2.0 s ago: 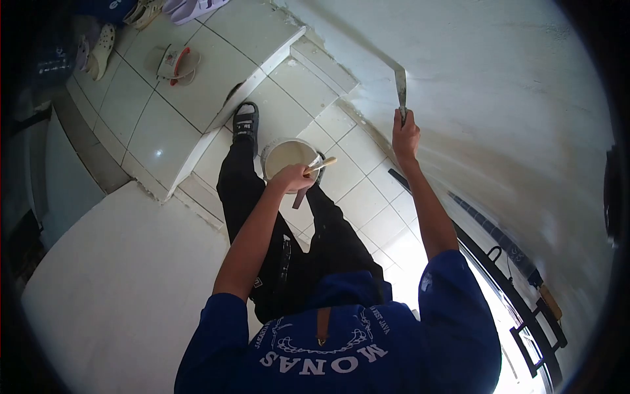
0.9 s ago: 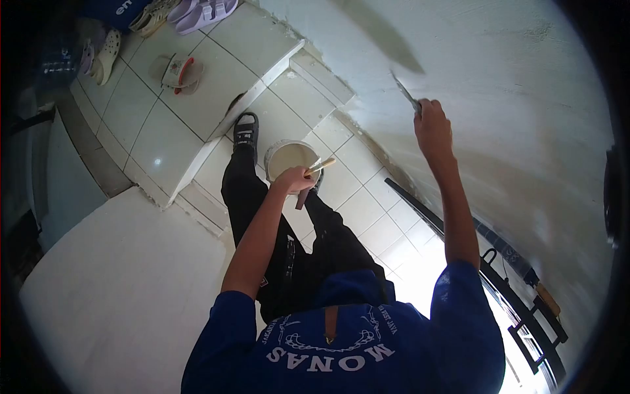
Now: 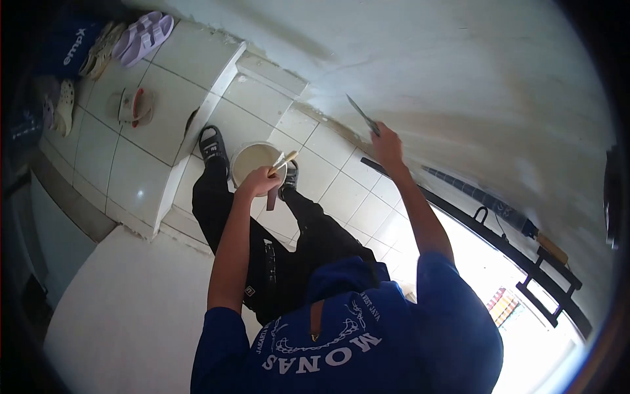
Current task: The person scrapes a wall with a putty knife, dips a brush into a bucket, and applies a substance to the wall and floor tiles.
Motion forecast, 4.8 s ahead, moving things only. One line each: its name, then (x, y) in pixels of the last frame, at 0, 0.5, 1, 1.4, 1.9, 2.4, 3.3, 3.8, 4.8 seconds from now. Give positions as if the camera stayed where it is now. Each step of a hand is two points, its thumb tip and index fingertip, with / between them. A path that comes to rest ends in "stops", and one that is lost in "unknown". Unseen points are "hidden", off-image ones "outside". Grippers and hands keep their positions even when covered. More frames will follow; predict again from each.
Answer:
metal putty knife: (365, 117) (424, 132) (441, 141) (431, 139) (430, 146) (445, 138) (467, 85) (470, 100) (464, 72)
white paint bucket: (258, 166) (276, 170) (273, 177) (280, 178) (280, 184) (281, 180) (271, 168) (273, 171) (277, 172)
small wooden paintbrush: (283, 163) (293, 169) (293, 174) (296, 177) (295, 183) (296, 180) (291, 166) (295, 169) (297, 172)
left hand: (278, 181)/(274, 180) (289, 186)/(282, 184) (287, 191)/(280, 188) (288, 194)/(281, 191) (289, 198)/(282, 195) (289, 197)/(282, 195) (285, 183)/(278, 181) (288, 187)/(281, 183) (290, 189)/(285, 186)
right hand: (373, 132)/(377, 125) (432, 149)/(435, 137) (440, 162)/(449, 152) (432, 156)/(437, 146) (431, 165)/(437, 157) (445, 160)/(453, 152) (465, 124)/(479, 111) (467, 129)/(479, 119) (466, 108)/(476, 94)

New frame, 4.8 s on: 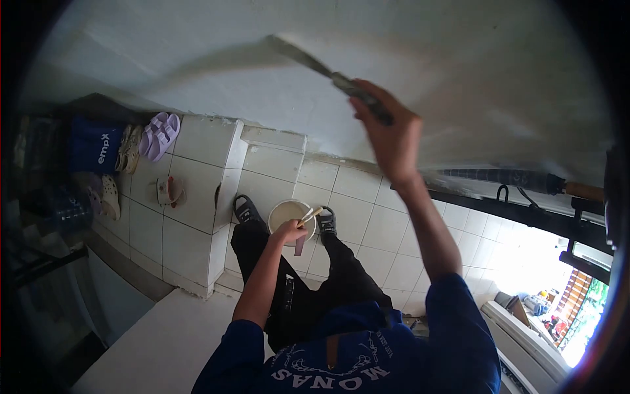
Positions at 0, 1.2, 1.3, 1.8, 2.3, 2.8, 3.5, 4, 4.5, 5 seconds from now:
metal putty knife: (333, 77) (362, 82) (362, 81) (358, 81) (368, 81) (366, 77) (316, 141) (310, 127) stops
white paint bucket: (291, 221) (285, 222) (285, 222) (285, 221) (285, 222) (284, 223) (281, 224) (271, 229) stops
small wooden paintbrush: (309, 217) (304, 215) (304, 216) (304, 215) (304, 216) (304, 217) (300, 219) (291, 221) stops
brown sandpaper piece: (299, 246) (294, 246) (295, 246) (294, 245) (294, 246) (293, 247) (291, 249) (285, 254) stops
left hand: (306, 232)/(302, 231) (300, 232)/(296, 231) (300, 232)/(297, 230) (299, 231)/(296, 230) (300, 233)/(296, 231) (299, 234)/(295, 231) (295, 235)/(293, 232) (289, 238)/(285, 236) stops
right hand: (354, 105)/(362, 85) (376, 105)/(385, 114) (377, 105)/(387, 112) (371, 104)/(377, 105) (375, 109)/(376, 107) (370, 101)/(372, 102) (328, 156)/(328, 144) (318, 142)/(321, 134) (319, 142)/(322, 133) (314, 145)/(316, 137)

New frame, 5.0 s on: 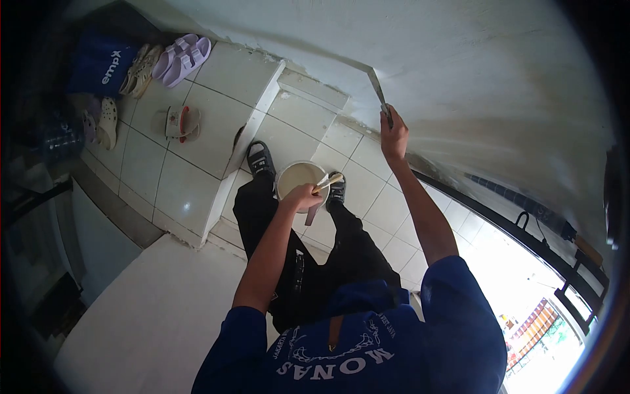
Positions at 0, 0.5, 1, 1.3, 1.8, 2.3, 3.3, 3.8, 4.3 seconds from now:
metal putty knife: (381, 97) (383, 98) (380, 95) (360, 77) (377, 93) (387, 157) (425, 210) (408, 222) (389, 186)
white paint bucket: (301, 185) (301, 180) (305, 187) (306, 187) (305, 183) (316, 185) (347, 211) (322, 214) (320, 223)
small wooden paintbrush: (328, 182) (327, 181) (329, 185) (330, 187) (330, 182) (329, 172) (366, 199) (343, 197) (330, 198)
brown sandpaper piece: (311, 216) (309, 215) (311, 218) (313, 220) (312, 216) (318, 208) (350, 227) (338, 231) (334, 233)
left hand: (319, 199)/(315, 196) (318, 198)/(314, 195) (321, 203)/(317, 199) (321, 204)/(317, 201) (321, 199)/(316, 196) (328, 191)/(323, 190) (365, 213)/(356, 203) (345, 219)/(338, 208) (337, 218)/(329, 210)
right hand: (384, 114)/(388, 106) (386, 114)/(390, 107) (385, 110)/(390, 104) (365, 96)/(370, 86) (379, 111)/(384, 104) (393, 169)/(398, 168) (416, 223)/(415, 225) (404, 228)/(401, 219) (392, 200)/(391, 188)

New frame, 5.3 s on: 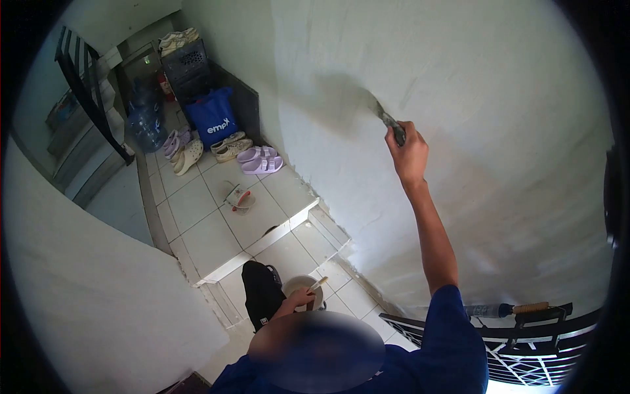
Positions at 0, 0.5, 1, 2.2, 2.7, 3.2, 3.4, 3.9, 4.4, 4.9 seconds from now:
metal putty knife: (387, 119) (329, 155) (253, 251) hidden (178, 316) (122, 371) (85, 366) (79, 366) hidden (230, 303)
white paint bucket: (302, 294) (293, 296) (268, 300) hidden hidden outside outside (330, 389) (306, 380) (297, 374)
small wooden paintbrush: (317, 285) (309, 284) hidden hidden hidden outside outside outside outside outside
brown sandpaper piece: (310, 305) hidden hidden hidden hidden hidden hidden hidden hidden (306, 377)
left hand: (315, 298)/(312, 294) (310, 298)/(307, 295) (278, 284)/(275, 282) unknown
right hand: (393, 128)/(402, 126) (345, 157)/(349, 159) (262, 274)/(260, 271) unknown

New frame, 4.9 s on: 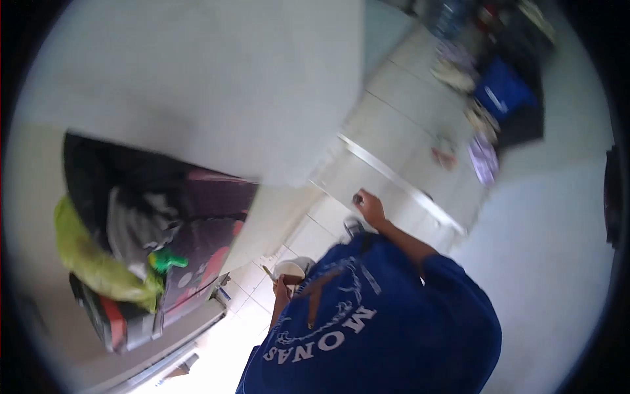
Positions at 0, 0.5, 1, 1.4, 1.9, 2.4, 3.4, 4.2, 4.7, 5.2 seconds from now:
metal putty knife: (357, 199) (411, 238) (421, 248) (459, 227) (493, 205) (486, 196) (469, 218) stops
white paint bucket: (292, 271) (292, 273) (297, 273) (317, 268) (355, 237) (345, 244) (356, 243) (352, 249) stops
small wooden paintbrush: (269, 274) (270, 265) (276, 261) (293, 255) (330, 233) (325, 239) (336, 238) (333, 243) stops
brown sandpaper piece: (292, 280) (288, 280) (291, 279) (308, 271) (342, 254) (336, 260) (346, 260) (342, 265) stops
left hand: (281, 273)/(282, 278) (282, 271)/(282, 274) (285, 270)/(283, 273) (304, 261)/(301, 267) (339, 244)/(336, 247) (334, 249)/(330, 252) (344, 249)/(341, 252) (341, 255)/(337, 258) stops
right hand: (354, 203)/(358, 199) (417, 240)/(419, 246) (413, 256)/(410, 258) (454, 238)/(457, 239) (492, 202)/(496, 204) (486, 194)/(490, 195) (461, 225)/(470, 222) (461, 220)/(468, 220) stops

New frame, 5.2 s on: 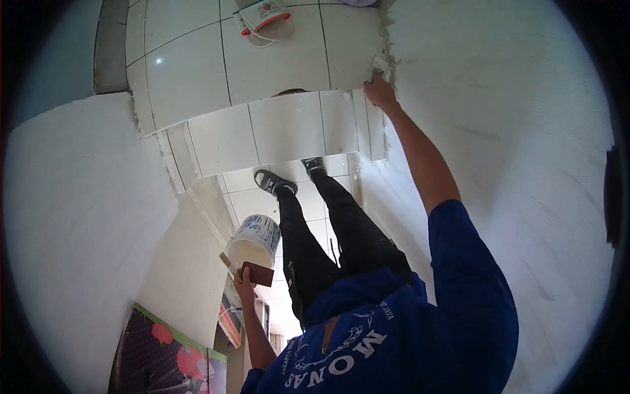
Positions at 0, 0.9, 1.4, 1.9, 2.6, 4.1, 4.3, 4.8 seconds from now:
metal putty knife: (379, 69) (304, 91) (258, 93) (255, 97) (245, 99) (230, 87) (226, 82) (224, 92)
white paint bucket: (253, 244) (245, 245) (245, 251) (243, 250) (244, 250) (236, 249) (238, 250) (236, 254)
right hand: (366, 83)/(375, 78) (325, 105)/(312, 88) (283, 98)/(267, 91) (278, 108)/(262, 97) (262, 112)/(248, 99) (238, 106)/(237, 88) (232, 100)/(232, 83) (243, 108)/(232, 94)

